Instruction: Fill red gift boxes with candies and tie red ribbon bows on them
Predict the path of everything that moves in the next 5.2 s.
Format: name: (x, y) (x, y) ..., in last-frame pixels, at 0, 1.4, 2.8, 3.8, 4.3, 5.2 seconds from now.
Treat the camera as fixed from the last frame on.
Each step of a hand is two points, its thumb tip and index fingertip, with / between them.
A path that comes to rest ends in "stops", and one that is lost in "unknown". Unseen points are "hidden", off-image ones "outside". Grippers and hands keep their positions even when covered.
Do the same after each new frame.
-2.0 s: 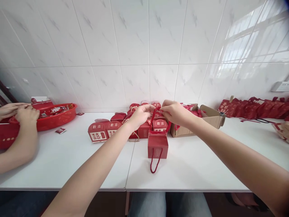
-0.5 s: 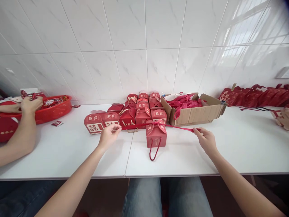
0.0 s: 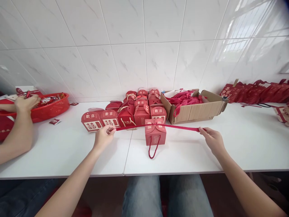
red satin ribbon: (157, 125) (157, 124) (158, 125) (162, 119) (162, 122) (155, 122)
left hand: (115, 130)/(115, 129) (154, 124)/(153, 120) (150, 124)/(145, 129) (154, 118)/(152, 117) (160, 114)/(159, 114) (155, 122)/(148, 128)
right hand: (199, 127)/(199, 133) (160, 127)/(162, 121) (170, 126)/(171, 133) (169, 119)/(166, 123) (159, 120)/(162, 126) (158, 123)/(156, 127)

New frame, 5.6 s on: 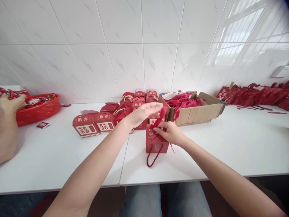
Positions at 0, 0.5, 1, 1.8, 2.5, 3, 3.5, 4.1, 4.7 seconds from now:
red gift box with rope handle: (157, 141) (157, 141) (157, 141) (157, 141) (155, 144) (159, 145) stops
red satin ribbon: (158, 121) (158, 123) (156, 126) (155, 125) (159, 132) (160, 133) (159, 136) (156, 133) (158, 133)
left hand: (162, 107)/(165, 110) (154, 125)/(154, 126) (156, 127)/(153, 127) (154, 125)/(151, 124) (154, 127)/(155, 128) (157, 128)/(158, 129) (155, 130)/(159, 131) (152, 128)/(155, 129) (157, 128)/(156, 130)
right hand: (155, 128)/(165, 134) (157, 127)/(162, 124) (157, 126)/(156, 128) (155, 126)/(156, 135) (164, 130)/(162, 129) (170, 128)/(167, 128) (164, 132)/(156, 132) (170, 133)/(157, 133) (167, 133)/(159, 129)

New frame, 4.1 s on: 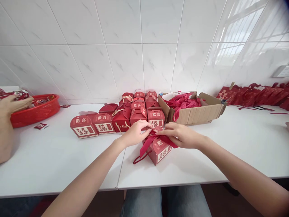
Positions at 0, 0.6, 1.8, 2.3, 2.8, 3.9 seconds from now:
red satin ribbon: (155, 135) (157, 135) (159, 134) (160, 133) (158, 134) (161, 136)
left hand: (151, 130)/(154, 131) (156, 130)/(155, 132) (163, 136)/(159, 135) (162, 136)/(156, 133) (162, 137)/(158, 132) (164, 138)/(159, 137)
right hand: (169, 135)/(156, 135) (166, 135)/(159, 130) (164, 129)/(164, 126) (164, 131)/(164, 129) (163, 133)/(165, 132) (166, 130)/(177, 128)

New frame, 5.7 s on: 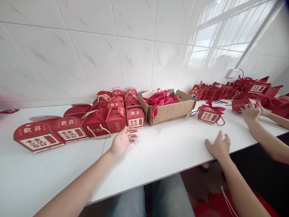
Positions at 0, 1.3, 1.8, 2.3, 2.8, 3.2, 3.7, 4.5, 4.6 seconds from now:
red gift box with white lining: (38, 136) (38, 136) (36, 140) (22, 175) (130, 153) (135, 133) (135, 136) (133, 134) (133, 134)
left hand: (127, 126)/(133, 127) (76, 137)/(65, 115) (58, 139)/(26, 133) (39, 174)/outside (126, 176)/(121, 138) (125, 132)/(125, 128) (121, 140)/(128, 145) (130, 153)/(133, 147) (133, 158)/(135, 141)

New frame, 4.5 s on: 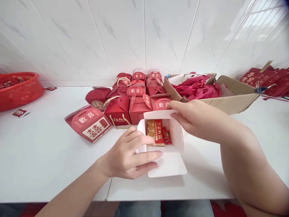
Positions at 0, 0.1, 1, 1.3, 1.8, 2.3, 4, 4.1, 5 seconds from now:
red gift box with white lining: (162, 139) (162, 140) (159, 137) (161, 143) (160, 143) (161, 143) (157, 143) stops
red and yellow snack packet: (154, 132) (154, 132) (154, 132) (155, 135) (154, 135) (172, 127) (165, 112) (162, 111) (168, 98)
left hand: (154, 161)/(160, 155) (158, 170)/(163, 150) (165, 167)/(144, 135) (171, 176)/(150, 147) (171, 171)/(149, 146) (170, 168)/(145, 143) (129, 124)/(140, 106) (136, 114)/(147, 107) (131, 107)/(137, 105)
right hand: (176, 115)/(177, 120) (175, 116)/(176, 120) (188, 150)/(177, 160) (175, 149)/(178, 158) (167, 147)/(170, 154) (183, 124)/(183, 126) (185, 106)/(180, 95) (183, 105)/(178, 95) (176, 97)/(171, 90)

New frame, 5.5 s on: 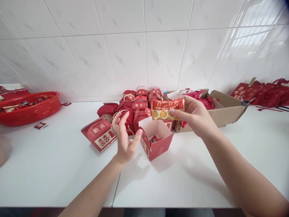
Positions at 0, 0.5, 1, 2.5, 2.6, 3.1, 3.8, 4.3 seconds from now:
red gift box with white lining: (156, 140) (157, 141) (157, 140) (158, 140) (157, 141) (157, 140) (155, 139) (160, 146)
red and yellow snack packet: (168, 109) (167, 110) (169, 110) (171, 106) (170, 106) (168, 104) (157, 140) (157, 140)
left hand: (141, 130)/(130, 114) (153, 140)/(149, 127) (157, 147)/(155, 140) (165, 155)/(151, 127) (165, 156)/(151, 127) (164, 155)/(150, 129) (164, 156)/(144, 128) (164, 169)/(150, 139)
right hand: (171, 109)/(172, 104) (171, 109)/(173, 100) (173, 107)/(172, 101) (175, 104)/(173, 99) (175, 104)/(173, 99) (173, 110)/(172, 98) (173, 135)/(166, 125) (179, 131)/(183, 138)

